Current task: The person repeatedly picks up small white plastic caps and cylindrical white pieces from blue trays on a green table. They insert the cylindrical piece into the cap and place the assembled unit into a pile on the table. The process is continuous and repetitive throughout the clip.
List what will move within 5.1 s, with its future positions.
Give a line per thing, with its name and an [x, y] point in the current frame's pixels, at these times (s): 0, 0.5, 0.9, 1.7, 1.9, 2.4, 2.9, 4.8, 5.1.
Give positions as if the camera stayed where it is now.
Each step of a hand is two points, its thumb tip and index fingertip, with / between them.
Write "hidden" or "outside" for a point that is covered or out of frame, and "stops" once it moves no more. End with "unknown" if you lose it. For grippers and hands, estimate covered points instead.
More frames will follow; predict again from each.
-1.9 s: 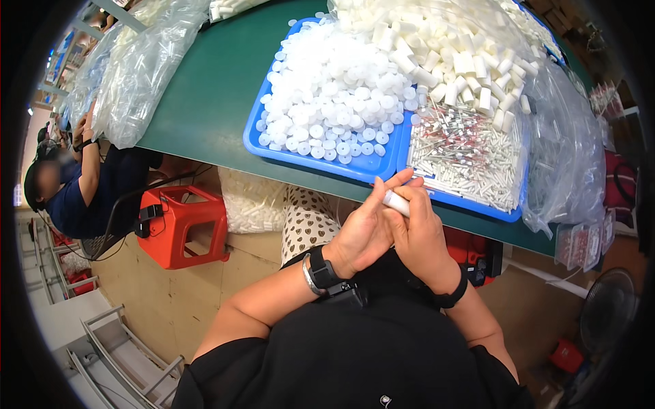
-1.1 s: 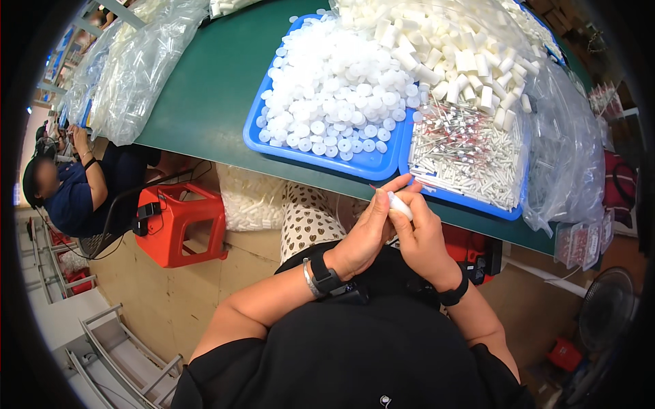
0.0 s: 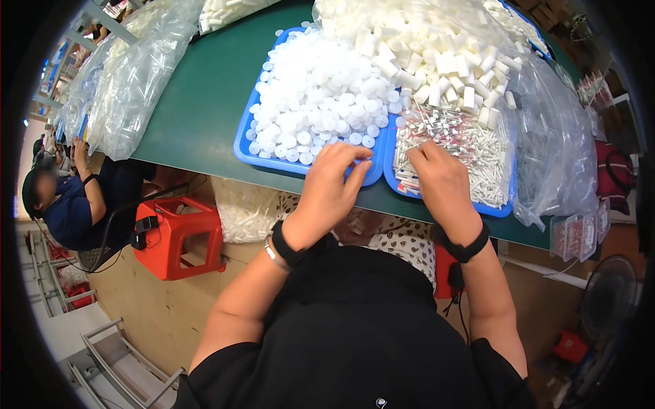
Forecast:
round translucent white cap: hidden [375, 156] [393, 181] [394, 183] [391, 182] [397, 187] stops
thin white rod with red wires: [416, 148] [461, 164] [448, 185] [436, 195] [436, 193] [414, 194] [407, 190] [409, 196] [411, 201]
left hand: [369, 169]/[370, 161] [376, 159]/[378, 147] [379, 173]/[397, 175] [383, 179]/[395, 179] [382, 178]/[396, 179] [386, 182]/[399, 185] [387, 184]/[397, 188] [386, 180]/[397, 173] [390, 180]/[403, 176]
right hand: [423, 168]/[416, 159] [449, 166]/[449, 158] [441, 186]/[436, 180] [426, 198]/[427, 190] [426, 196]/[427, 189] [414, 201]/[415, 190] [408, 197]/[408, 186] [450, 156]/[442, 159] [493, 114]/[499, 111]

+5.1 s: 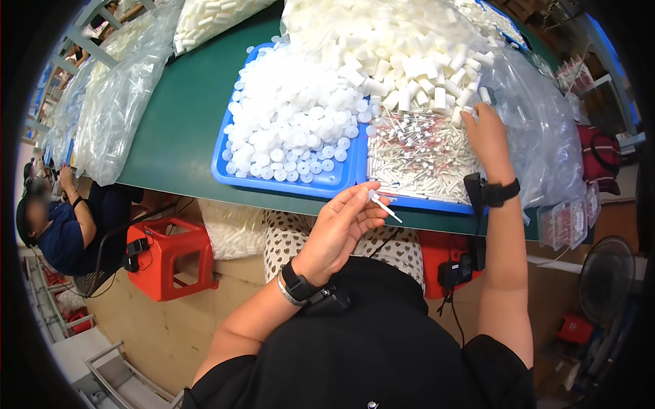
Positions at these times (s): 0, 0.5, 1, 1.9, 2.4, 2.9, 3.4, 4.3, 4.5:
round translucent white cap: [372, 194] [371, 194] [377, 201] [360, 211] [348, 201] [366, 222] [364, 209] [354, 216] [350, 219]
white foam cylinder: [468, 115] [408, 194] [393, 207] [377, 218] [363, 204] [378, 223] [373, 213] [355, 224] [354, 230]
clear plastic tube: hidden hidden hidden [471, 129] [390, 207] [390, 224] [384, 215] [364, 226] [365, 231]
left hand: [363, 190]/[377, 184] [359, 190]/[378, 183] [373, 201]/[383, 189] [376, 204]/[387, 209] [360, 193]/[369, 193] [392, 233]/[394, 199] [359, 196]/[385, 183] [340, 200]/[371, 190] [334, 208]/[368, 196]
right hand: [467, 112]/[474, 108] [407, 201]/[416, 192] [403, 208]/[404, 208] [467, 144]/[470, 128] [395, 225]/[393, 202] [388, 232]/[385, 219] [375, 218]/[378, 201] [356, 226]/[358, 211] [355, 230]/[356, 219]

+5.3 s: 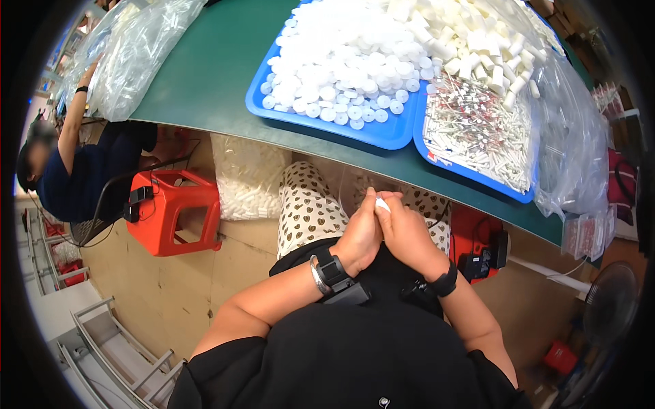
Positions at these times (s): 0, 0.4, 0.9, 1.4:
clear plastic tube: [386, 209] [398, 203] hidden hidden
thin white rod with red wires: hidden hidden [473, 145] [505, 148]
left hand: [369, 187]/[398, 194] [365, 184]/[377, 194] [389, 125]/[391, 114] [392, 115]/[391, 104]
right hand: [379, 209]/[381, 198] [387, 204]/[387, 203] [481, 158]/[476, 148] [494, 149]/[492, 142]

